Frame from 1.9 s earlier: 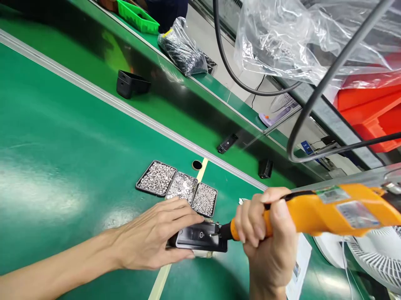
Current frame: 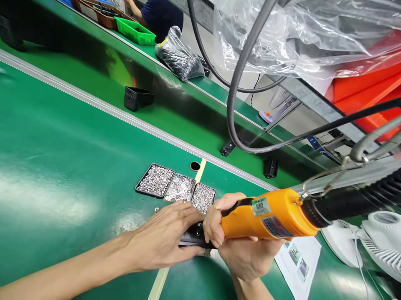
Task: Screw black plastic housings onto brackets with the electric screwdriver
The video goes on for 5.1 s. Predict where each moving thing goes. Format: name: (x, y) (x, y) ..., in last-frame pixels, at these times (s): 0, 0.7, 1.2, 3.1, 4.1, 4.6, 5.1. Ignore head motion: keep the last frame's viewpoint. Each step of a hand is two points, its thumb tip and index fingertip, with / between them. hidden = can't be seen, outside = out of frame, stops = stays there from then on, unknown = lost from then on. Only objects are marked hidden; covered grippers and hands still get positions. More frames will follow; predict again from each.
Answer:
orange electric screwdriver: (257, 218) (254, 223) (216, 219) (224, 122) stops
black plastic housing with bracket: (195, 236) (201, 237) hidden hidden (188, 190) (183, 189) (187, 187)
white wiping cloth: (238, 200) (238, 200) (238, 200) (250, 208) (182, 203) (172, 223) (173, 201)
right hand: (287, 240)/(218, 207) (293, 246)/(217, 216) (229, 228)/(220, 234) (251, 211)/(250, 204) (201, 202)/(182, 198) (197, 206)/(186, 206) (190, 197)/(180, 190)

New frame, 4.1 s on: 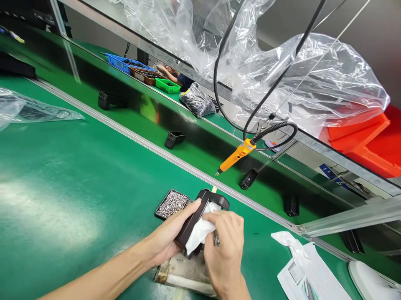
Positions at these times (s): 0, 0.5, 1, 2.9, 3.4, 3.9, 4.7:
black plastic housing with bracket: (200, 218) (196, 217) (199, 216) (200, 148) (206, 157) stops
black plastic housing with bracket: (175, 139) (175, 139) (175, 139) hidden (180, 132) (178, 181) (179, 186)
white wiping cloth: (202, 229) (196, 247) (197, 227) (255, 247) stops
left hand: (200, 203)/(211, 210) (198, 201)/(209, 211) (198, 200)/(211, 208) (194, 141)/(189, 137) (183, 128)/(180, 128) (179, 179)/(182, 177) (184, 187)/(183, 183)
right hand: (215, 231)/(200, 225) (212, 235)/(203, 233) (206, 226)/(198, 217) unknown

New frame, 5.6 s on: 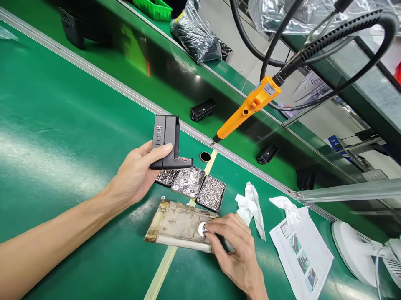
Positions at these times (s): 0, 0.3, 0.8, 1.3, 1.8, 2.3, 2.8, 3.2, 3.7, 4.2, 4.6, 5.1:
black plastic housing with bracket: (167, 143) (169, 144) (170, 145) (173, 148) (194, 176) (197, 196) (219, 197) (211, 225) (203, 230) stops
left hand: (174, 144)/(177, 143) (175, 145)/(178, 143) (175, 146)/(177, 144) (176, 147)/(181, 147) (192, 173)/(199, 161) (186, 178)/(203, 162) (204, 202)/(208, 178) (190, 238)/(200, 202) (181, 240)/(200, 205) (183, 237)/(198, 206) (183, 240)/(197, 208) (185, 195)/(193, 190)
right hand: (211, 233)/(206, 230) (210, 232)/(205, 233) (209, 232)/(206, 232) (216, 228)/(213, 231) (202, 215)/(207, 194) (215, 228)/(218, 204) (243, 219)/(232, 193) (224, 241)/(238, 210) (219, 246)/(230, 215) (222, 256)/(226, 216) (223, 253)/(225, 218) (244, 236)/(238, 207)

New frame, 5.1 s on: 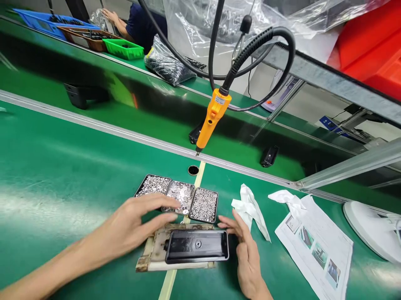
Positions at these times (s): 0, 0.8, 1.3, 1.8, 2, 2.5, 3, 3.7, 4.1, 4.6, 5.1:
orange electric screwdriver: (213, 119) (213, 119) (213, 119) (213, 119) (213, 119) (213, 119) (213, 119) (213, 121) (247, 152) (236, 168) (218, 173)
small metal washer: hidden hidden hidden hidden (190, 244) (199, 244) stops
left hand: (172, 215)/(181, 207) (178, 194)/(178, 201) (179, 195)/(178, 203) (188, 243)/(192, 253) (182, 252)/(194, 247) (184, 291)/(202, 242) (173, 252)/(185, 226) (150, 189)/(146, 196) (167, 194)/(174, 196) (180, 216)/(185, 209) (178, 216)/(180, 212)
right hand: (241, 243)/(232, 214) (234, 226)/(226, 215) (230, 226)/(223, 217) (227, 226)/(222, 218) (227, 226)/(222, 218) (227, 226)/(221, 218) (232, 222)/(226, 215) (202, 118)/(210, 112) (238, 137)/(232, 134) (226, 162)/(213, 162) (206, 169)/(199, 169)

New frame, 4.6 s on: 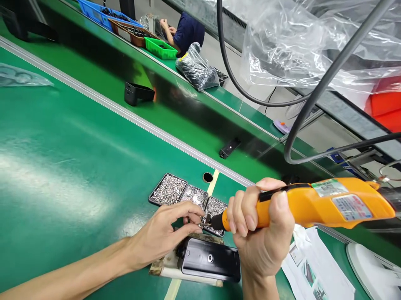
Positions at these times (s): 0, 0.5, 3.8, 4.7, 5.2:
orange electric screwdriver: (307, 206) (292, 208) (256, 155) (296, 260) (257, 257)
left hand: (197, 224)/(203, 218) (195, 224)/(200, 221) (204, 268)/(214, 232) outside/(213, 239) (199, 278)/(214, 239)
right hand: (278, 190)/(265, 188) (259, 193)/(250, 192) (239, 145)/(240, 150) (266, 240)/(258, 237) (256, 256)/(246, 273)

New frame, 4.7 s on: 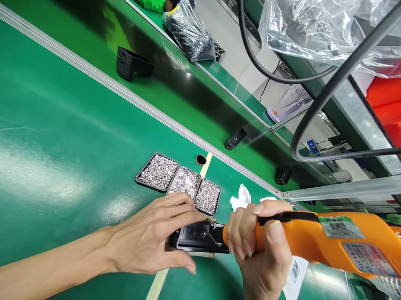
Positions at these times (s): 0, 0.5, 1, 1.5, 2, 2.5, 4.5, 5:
orange electric screwdriver: (313, 239) (262, 232) (393, 241) (249, 122) stops
black plastic housing with bracket: (200, 238) (199, 238) (204, 237) (210, 198) (195, 184) (197, 186) (187, 84) (180, 94)
white wiping cloth: (241, 198) (241, 198) (241, 198) (246, 211) (213, 186) (211, 185) (253, 200) (253, 200)
left hand: (196, 272)/(209, 218) (194, 252)/(210, 219) (194, 247)/(206, 223) (211, 182)/(216, 185) (196, 167)/(200, 176) (196, 169)/(201, 182) (191, 93)/(186, 84) (178, 85)/(172, 76)
right hand: (272, 219)/(265, 217) (263, 234)/(251, 250) (341, 201)/(324, 202) (250, 200)/(250, 194) (200, 200)/(196, 186) (203, 194)/(196, 198) unknown

